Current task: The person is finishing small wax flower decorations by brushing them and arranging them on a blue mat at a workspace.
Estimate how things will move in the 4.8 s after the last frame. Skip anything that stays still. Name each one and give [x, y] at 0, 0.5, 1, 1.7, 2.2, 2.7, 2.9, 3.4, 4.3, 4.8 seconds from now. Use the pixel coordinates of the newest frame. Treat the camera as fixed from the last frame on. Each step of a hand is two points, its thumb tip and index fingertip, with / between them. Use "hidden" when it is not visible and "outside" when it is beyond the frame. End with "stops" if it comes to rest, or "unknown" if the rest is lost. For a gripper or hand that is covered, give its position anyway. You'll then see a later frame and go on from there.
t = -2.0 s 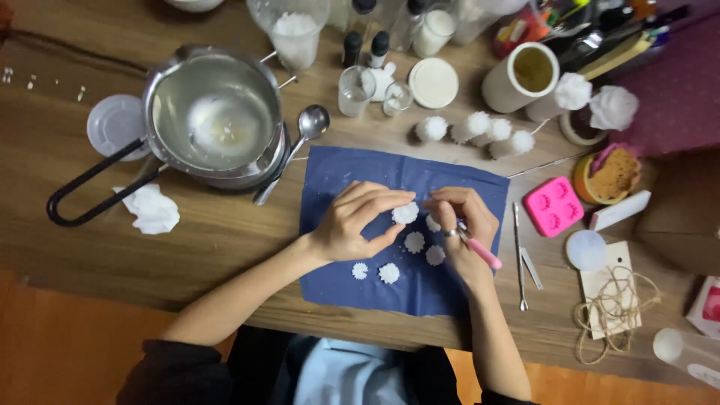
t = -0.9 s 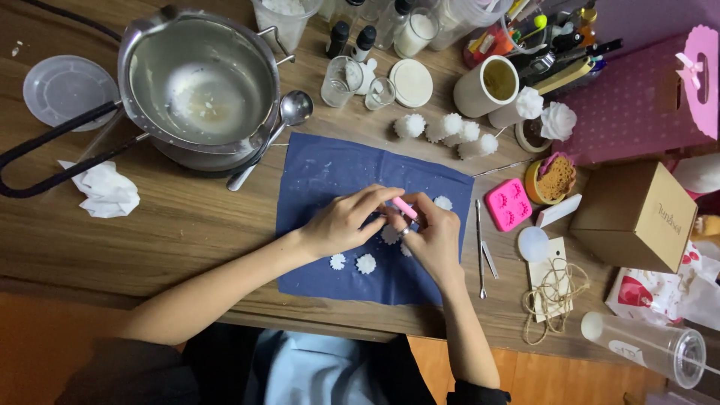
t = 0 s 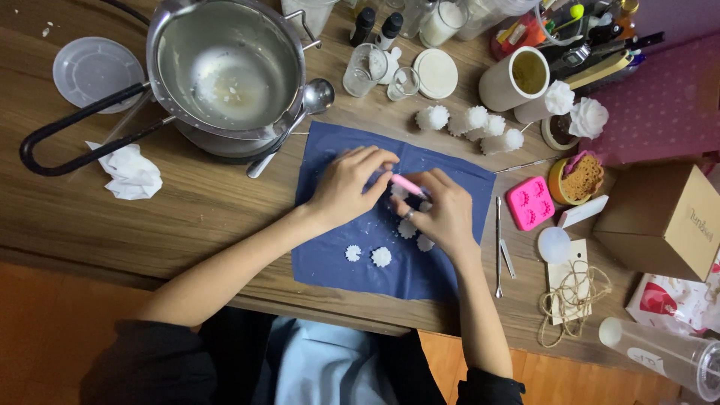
pink-handled brush: [405, 183] [438, 179] [447, 207] [454, 205] [455, 215] [434, 213] [436, 220] [413, 241] [393, 234] [567, 146]
white wax flower: [399, 191] [413, 193] [427, 196] [390, 183] [387, 193] [381, 189] [379, 189] [458, 217] stops
left hand: [390, 173]/[397, 163] [395, 173]/[411, 175] [402, 183]/[418, 191] [395, 175]/[410, 167] [397, 179]/[419, 174] [394, 180]/[417, 173] [392, 179]/[417, 173] [392, 178]/[415, 175] [385, 165]/[398, 171] [406, 204]/[412, 205]
right hand: [391, 200]/[403, 182] [426, 188]/[441, 165] [431, 205]/[447, 181] [463, 200]/[428, 191] [442, 196]/[432, 198] [418, 200]/[415, 201] [420, 208]/[416, 206] [398, 224]/[394, 225] [379, 251]/[390, 242] [522, 155]/[538, 142]

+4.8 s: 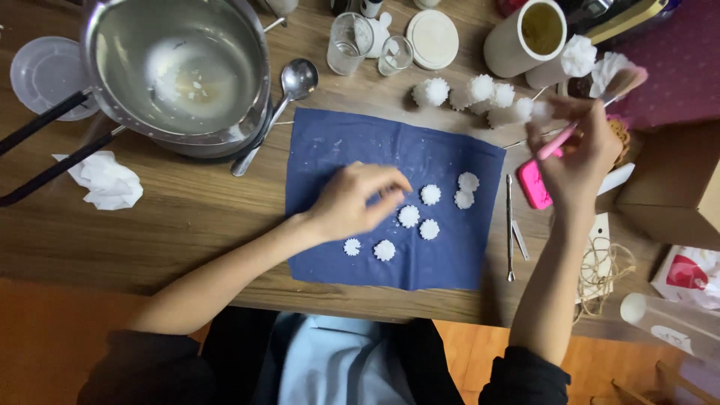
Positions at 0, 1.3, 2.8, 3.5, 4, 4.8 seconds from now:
pink-handled brush: [585, 116] [564, 108] [456, 203] [446, 203] stops
wooden desk drawer: hidden hidden [227, 315] [238, 312] [221, 301] [215, 320]
left hand: [402, 195]/[408, 194] [381, 269]/[392, 244] [401, 210]/[405, 215] [282, 264]/[288, 263] [271, 269]/[273, 263] [157, 312]/[159, 305]
right hand: [532, 130]/[551, 114] [516, 117]/[540, 107] [473, 231]/[457, 207] [371, 331]/[378, 335] [337, 334]/[345, 324] [329, 350]/[341, 340]

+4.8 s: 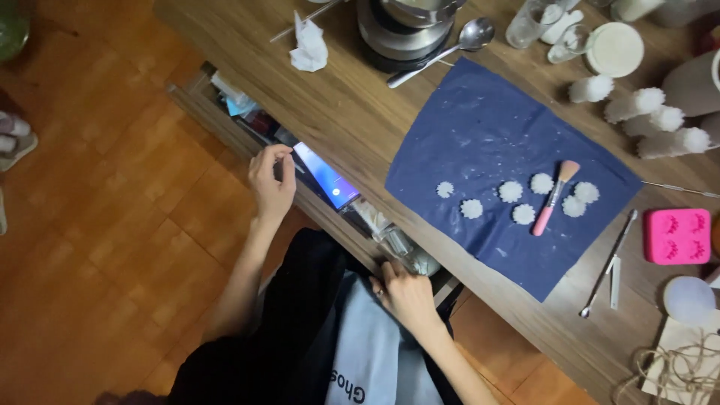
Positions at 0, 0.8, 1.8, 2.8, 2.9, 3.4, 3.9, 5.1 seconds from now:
wooden desk drawer: [306, 202] [296, 222] [286, 217] stops
smartphone: [326, 177] [326, 177] [326, 177] [326, 177] [326, 177] [321, 185] [309, 191] [320, 253]
left hand: [287, 155]/[291, 151] [271, 164]/[273, 158] [279, 170]/[290, 160] [277, 162]/[280, 151] [277, 162]/[279, 151] [285, 157]/[287, 166] [260, 168]/[266, 193] [251, 218]/[262, 196]
right hand: [374, 279]/[388, 278] [357, 296]/[374, 294] [368, 261]/[372, 229] [338, 236]/[349, 197] [329, 231]/[345, 193] [312, 230]/[348, 193] [316, 240]/[343, 200] [321, 316]/[326, 263]

